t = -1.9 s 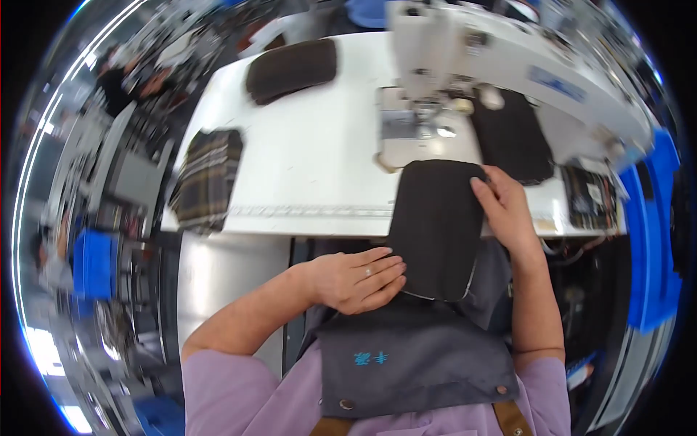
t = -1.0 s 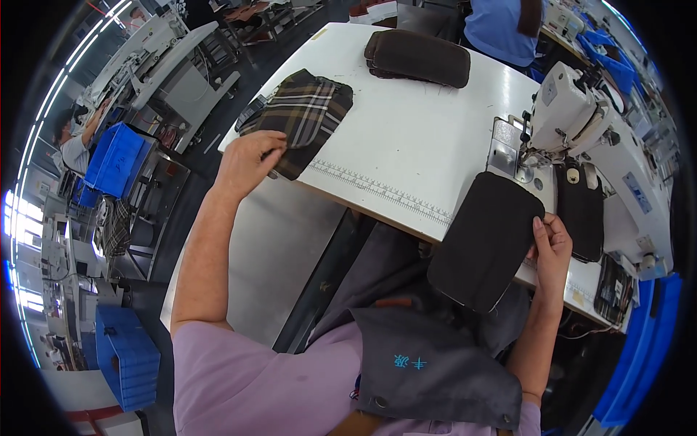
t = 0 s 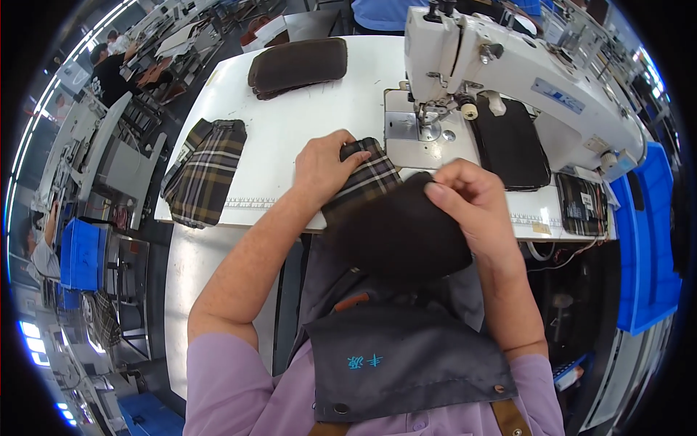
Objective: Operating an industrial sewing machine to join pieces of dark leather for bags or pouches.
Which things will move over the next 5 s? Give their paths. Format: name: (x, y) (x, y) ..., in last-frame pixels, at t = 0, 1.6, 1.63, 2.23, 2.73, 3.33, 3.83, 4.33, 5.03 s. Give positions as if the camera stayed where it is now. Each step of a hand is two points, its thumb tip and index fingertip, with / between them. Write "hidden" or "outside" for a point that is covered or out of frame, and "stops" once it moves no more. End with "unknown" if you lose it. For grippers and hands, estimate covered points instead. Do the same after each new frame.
dark rounded leather panel: (403, 231) (400, 223) (400, 223) (377, 204) (382, 180) (381, 177) (390, 154) stops
left hand: (364, 156)/(345, 143) (389, 184)/(387, 179) (388, 184)/(386, 179) (393, 137)/(389, 134) (405, 126)/(400, 124) (400, 126)/(393, 112) (389, 209)/(401, 200) (394, 217)/(407, 212) (396, 216)/(405, 210)
right hand: (426, 187)/(430, 186) (409, 193)/(423, 194) (409, 193)/(423, 194) (424, 168)/(408, 152) (424, 152)/(418, 145) (424, 151)/(418, 142) (428, 224)/(431, 212) (416, 242)/(417, 226) (431, 222)/(435, 211)

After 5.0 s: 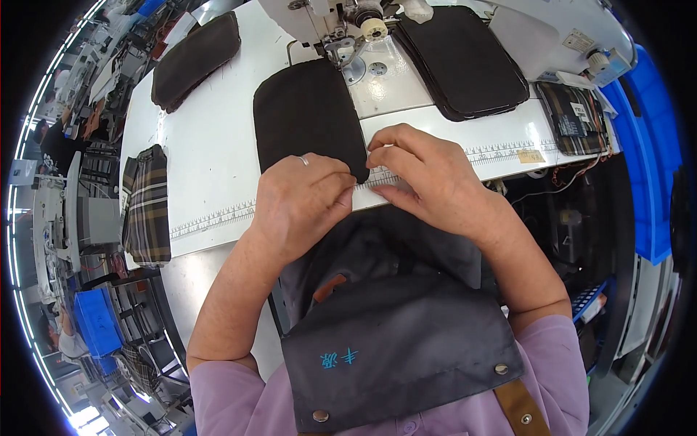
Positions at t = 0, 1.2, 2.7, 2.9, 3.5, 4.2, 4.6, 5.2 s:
dark rounded leather panel: (308, 120) (308, 120) (277, 67) (266, 97) (272, 114) (275, 113) (274, 98) (273, 86)
left hand: (340, 188)/(347, 179) (315, 206)/(328, 191) (326, 91)/(337, 77) (338, 95)/(340, 84) (345, 126)/(339, 95) (326, 136)/(347, 114) (327, 116)/(344, 92) (325, 114)/(341, 101)
right hand: (384, 184)/(383, 171) (383, 189)/(376, 179) (364, 98)/(358, 82) (363, 97)/(356, 79) (367, 119)/(364, 108) (370, 142)/(365, 132) (363, 121)/(367, 116) (365, 111)/(366, 104)

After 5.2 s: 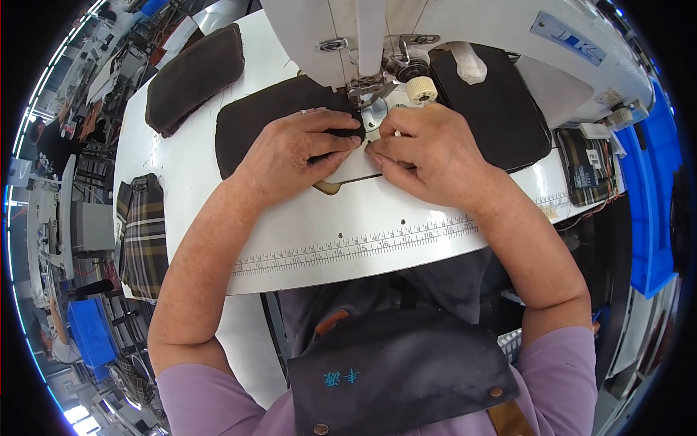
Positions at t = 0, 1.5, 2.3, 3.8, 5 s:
dark rounded leather panel: (281, 122) (336, 195) (330, 187) (324, 180) (311, 130)
left hand: (337, 156)/(355, 143) (355, 151)/(349, 118) (363, 201)/(361, 143) (362, 247)/(376, 229) (344, 193)/(364, 180)
right hand: (383, 159)/(384, 151) (385, 151)/(385, 139) (401, 235)/(399, 210) (401, 260)/(399, 245) (393, 193)/(385, 180)

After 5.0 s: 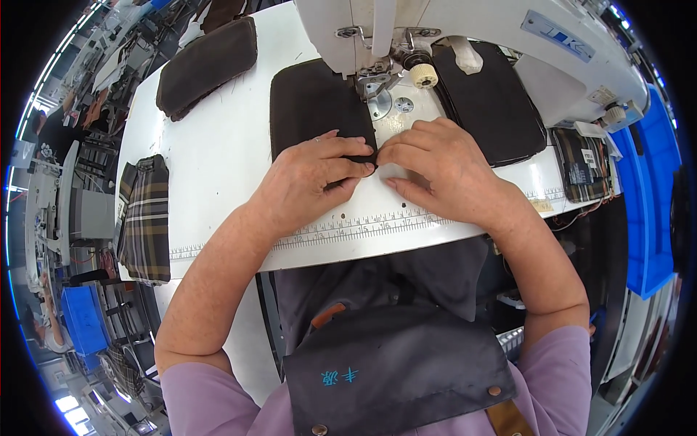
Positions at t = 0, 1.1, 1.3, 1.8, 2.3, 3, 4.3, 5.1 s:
dark rounded leather panel: (319, 118) (287, 129) (284, 130) (292, 141) (296, 127) (291, 115) (326, 153) (249, 241)
left hand: (348, 180)/(367, 168) (353, 131)/(357, 116) (348, 119)/(355, 102) (359, 143)/(364, 119) (347, 165)/(364, 149) (343, 154)/(363, 138) (378, 129)/(352, 91) (273, 263)/(299, 225)
right hand: (395, 180)/(388, 167) (385, 133)/(378, 113) (382, 138)/(375, 123) (384, 178)/(383, 167) (387, 172)/(390, 165) (391, 155)/(383, 143) (395, 134)/(388, 114) (396, 136)/(387, 112)

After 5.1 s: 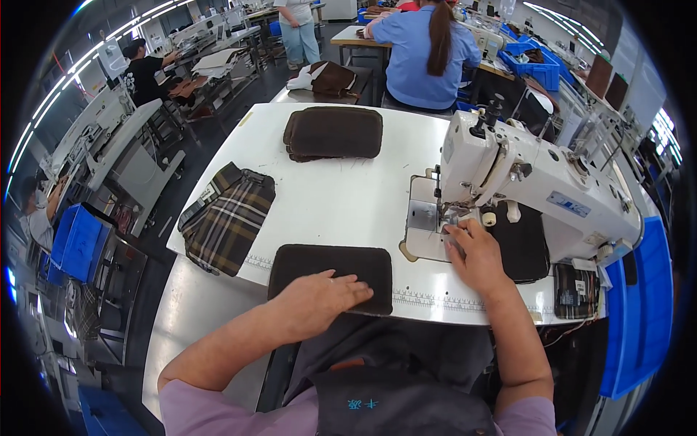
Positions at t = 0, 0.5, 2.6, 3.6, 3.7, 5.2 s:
dark rounded leather panel: (331, 278) (331, 131) (340, 132) stops
dark rounded leather panel: (518, 242) (518, 242) (448, 311) (414, 295) (415, 295) (430, 299)
plaid fabric piece: (231, 222) (231, 222) (231, 222) (239, 208) (254, 211) hidden
left hand: (336, 302)/(368, 283) (342, 145)/(352, 123) (399, 351)/(402, 339) (229, 247)/(227, 244) (250, 252)/(247, 248) (418, 267)/(415, 261)
right hand: (449, 247)/(449, 229) (448, 245)/(447, 227) (476, 275)/(481, 261) (456, 275)/(463, 257) (456, 275)/(463, 259) (457, 274)/(463, 276)

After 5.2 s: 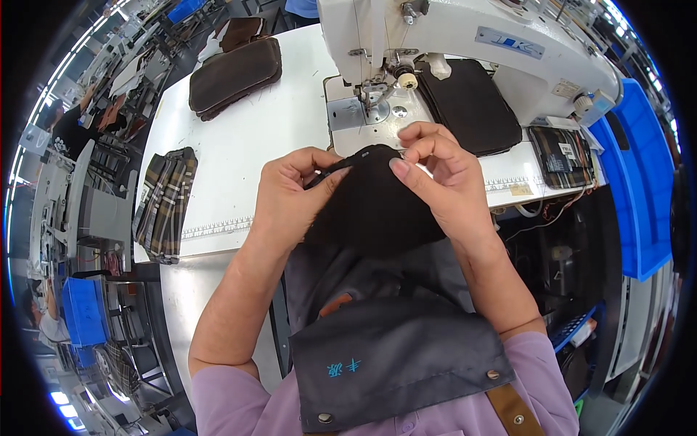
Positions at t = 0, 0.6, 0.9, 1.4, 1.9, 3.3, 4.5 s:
dark rounded leather panel: (372, 203) (373, 212) (371, 212) (355, 215) (346, 187) (336, 149) (337, 152)
left hand: (348, 171)/(344, 166) (355, 175)/(354, 166) (354, 174)/(351, 167) (344, 159)/(341, 156) (350, 121)/(347, 117) (356, 205)/(360, 189) (356, 219)/(374, 203)
right hand: (392, 163)/(402, 163) (380, 179)/(396, 182) (380, 180)/(396, 183) (369, 182)/(378, 164) (378, 146)/(368, 139) (388, 230)/(384, 208) (388, 240)/(380, 217)

